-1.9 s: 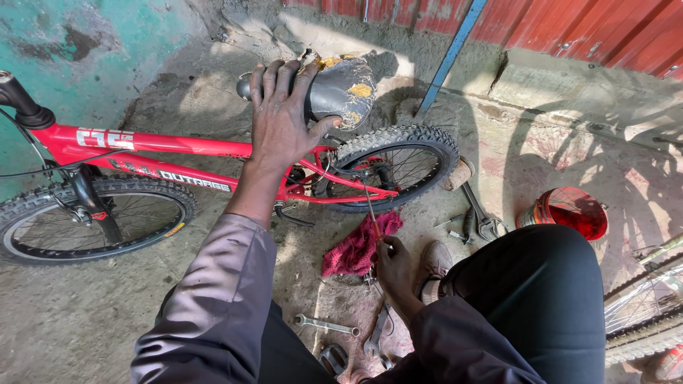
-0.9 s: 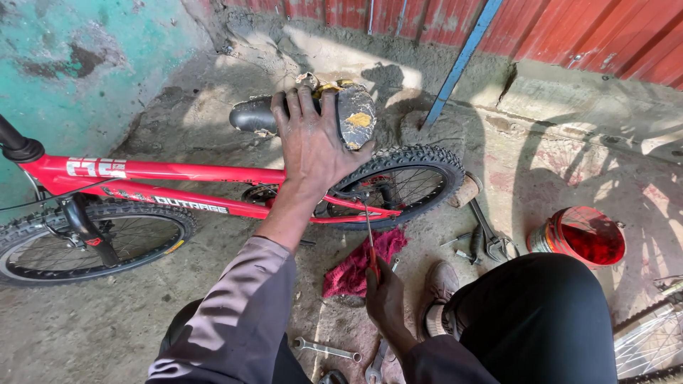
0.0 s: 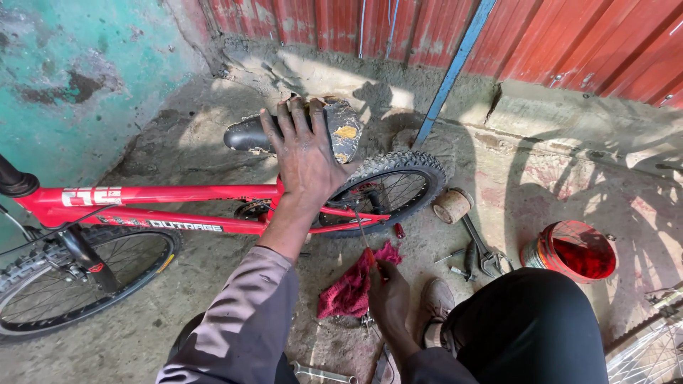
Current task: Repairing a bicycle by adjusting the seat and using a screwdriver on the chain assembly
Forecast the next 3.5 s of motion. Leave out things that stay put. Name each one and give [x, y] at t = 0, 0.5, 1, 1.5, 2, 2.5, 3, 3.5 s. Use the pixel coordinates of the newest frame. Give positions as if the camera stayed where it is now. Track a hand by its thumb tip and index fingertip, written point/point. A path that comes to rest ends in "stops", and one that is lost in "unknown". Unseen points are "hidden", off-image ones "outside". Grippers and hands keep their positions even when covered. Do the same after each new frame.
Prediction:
left hand: [359, 161]/[310, 104] [344, 150]/[309, 98] [341, 141]/[312, 100] [345, 147]/[312, 100] [345, 141]/[314, 104] [346, 142]/[315, 103] [346, 148]/[313, 104] [345, 148]/[307, 101]
right hand: [372, 270]/[378, 262] [369, 270]/[375, 259] [381, 258]/[373, 255] [371, 262]/[373, 258] [383, 263]/[379, 263] [377, 264]/[370, 262] [373, 269]/[379, 271] [382, 263]/[378, 263]

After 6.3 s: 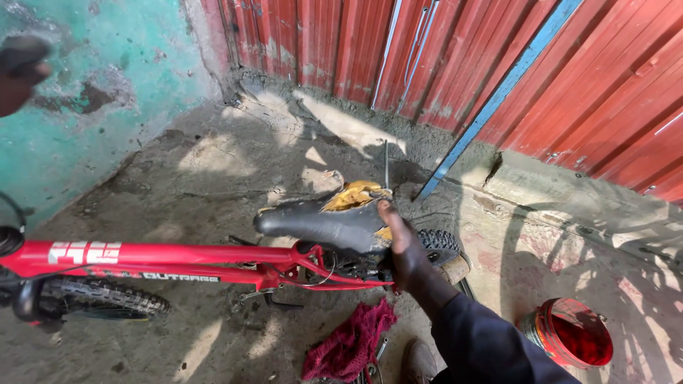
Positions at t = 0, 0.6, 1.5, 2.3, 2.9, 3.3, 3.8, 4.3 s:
red children's bicycle: [219, 261] [218, 256] [216, 260] [215, 266] [214, 276] [219, 277] [207, 296] [195, 270]
red-handled screwdriver: [386, 181] [383, 174] [382, 179] [374, 184] [387, 188] [372, 184] [375, 216] [350, 259]
left hand: [51, 67]/[45, 47] [90, 66]/[49, 67] [85, 70]/[32, 76] [67, 71]/[43, 78] [58, 73]/[46, 68] [165, 218]/[162, 229] [114, 258]/[124, 267] [101, 231]/[113, 235]
right hand: [386, 209]/[377, 205] [389, 191]/[380, 189] [386, 199]/[377, 195] [384, 203]/[374, 203] [378, 206]/[371, 202] [356, 196]/[374, 204] [415, 305]/[364, 235] [320, 313]/[329, 285]

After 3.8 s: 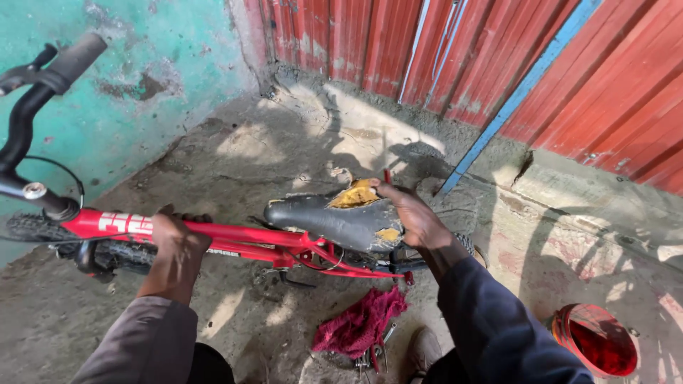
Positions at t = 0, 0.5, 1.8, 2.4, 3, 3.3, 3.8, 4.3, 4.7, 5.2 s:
red children's bicycle: [240, 239] [230, 221] [244, 273] [247, 284] [250, 287] [249, 288] [250, 288] [251, 290] [252, 290] [246, 281]
red-handled screwdriver: [386, 171] [364, 218] [338, 270] [373, 253] [364, 242] [359, 241] [360, 240] [352, 241] stops
left hand: [164, 210]/[172, 218] [154, 187]/[163, 191] [272, 236]/[256, 231] [373, 288]/[379, 284] [365, 284]/[367, 276] [367, 281]/[366, 274] [366, 279]/[364, 273] [366, 280]/[366, 275] [366, 281]/[366, 277] [364, 270]/[376, 270]
right hand: [416, 245]/[376, 189] [335, 260]/[345, 242] [376, 308]/[368, 307] [381, 252]/[376, 249] [373, 241]/[369, 240] [368, 239]/[364, 236] [372, 237]/[366, 233] [359, 239]/[353, 234] stops

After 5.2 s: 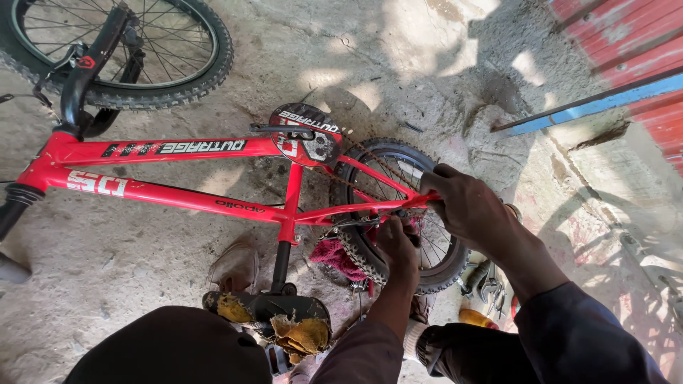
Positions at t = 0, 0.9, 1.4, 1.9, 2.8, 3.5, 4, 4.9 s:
red children's bicycle: [240, 175] [239, 181] [243, 181] [240, 182] [227, 181] stops
red-handled screwdriver: [414, 201] [409, 202] [407, 206] [414, 198] [435, 186] [434, 186] [432, 187] [421, 188]
left hand: [393, 215]/[409, 222] [386, 214]/[392, 209] [385, 214]/[392, 207] [385, 220]/[393, 213] [437, 192]/[433, 180] [432, 195]/[431, 186] [431, 195]/[431, 189] [421, 198]/[422, 190]
right hand: [429, 204]/[421, 192] [406, 193]/[430, 192] [410, 205]/[407, 199] [420, 196]/[433, 193] [432, 182]/[439, 182] [429, 178]/[437, 178] [426, 183]/[434, 179] [410, 185]/[424, 188]

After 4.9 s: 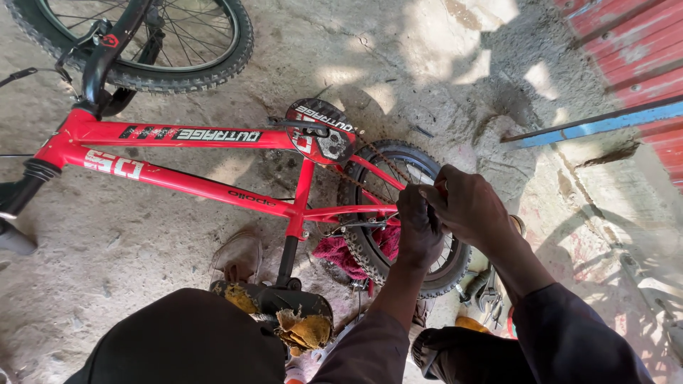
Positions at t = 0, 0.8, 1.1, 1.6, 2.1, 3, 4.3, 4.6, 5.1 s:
red-handled screwdriver: [438, 192] [425, 198] [421, 197] [416, 201] [419, 202] [412, 204] [415, 201] [415, 205] [421, 206]
left hand: [437, 202]/[437, 194] [376, 229]/[379, 236] [382, 232]/[382, 224] [388, 235]/[381, 222] [382, 226]/[380, 222] [383, 225]/[381, 222] [379, 218]/[384, 218] [382, 222]/[381, 219] [383, 223]/[382, 218]
right hand: [427, 188]/[439, 193] [432, 192]/[441, 195] [419, 189]/[437, 193] [418, 196]/[425, 191] [428, 208]/[424, 196] [416, 205]/[430, 195] [412, 189]/[439, 204] [426, 202]/[430, 198] [431, 212]/[426, 199]

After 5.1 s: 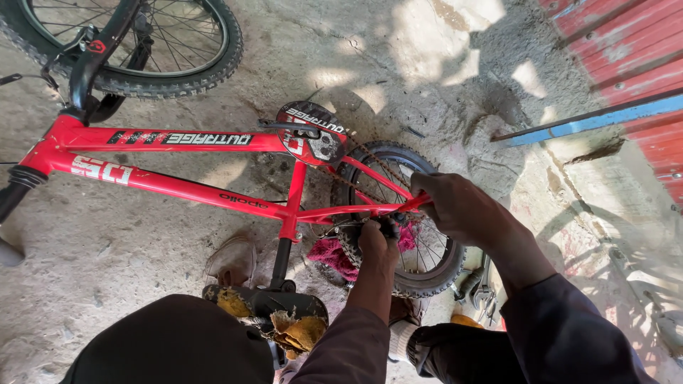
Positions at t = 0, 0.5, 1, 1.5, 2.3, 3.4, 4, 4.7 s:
red children's bicycle: [241, 169] [245, 169] [248, 168] [244, 167] [240, 176] [250, 166] [247, 167] [265, 186]
red-handled screwdriver: [411, 204] [413, 200] [416, 201] [416, 205] [433, 212] [428, 203] [429, 212] [434, 207]
left hand: [378, 223]/[377, 218] [378, 222]/[380, 219] [378, 221]/[383, 217] [377, 218]/[379, 215] [64, 4]/outside outside outside outside
right hand: [420, 209]/[415, 197] [414, 196]/[419, 184] [415, 195]/[420, 194] [424, 206]/[422, 203] [444, 205]/[440, 206] [448, 205]/[441, 202] [438, 216]/[442, 214] [448, 213]/[451, 207]

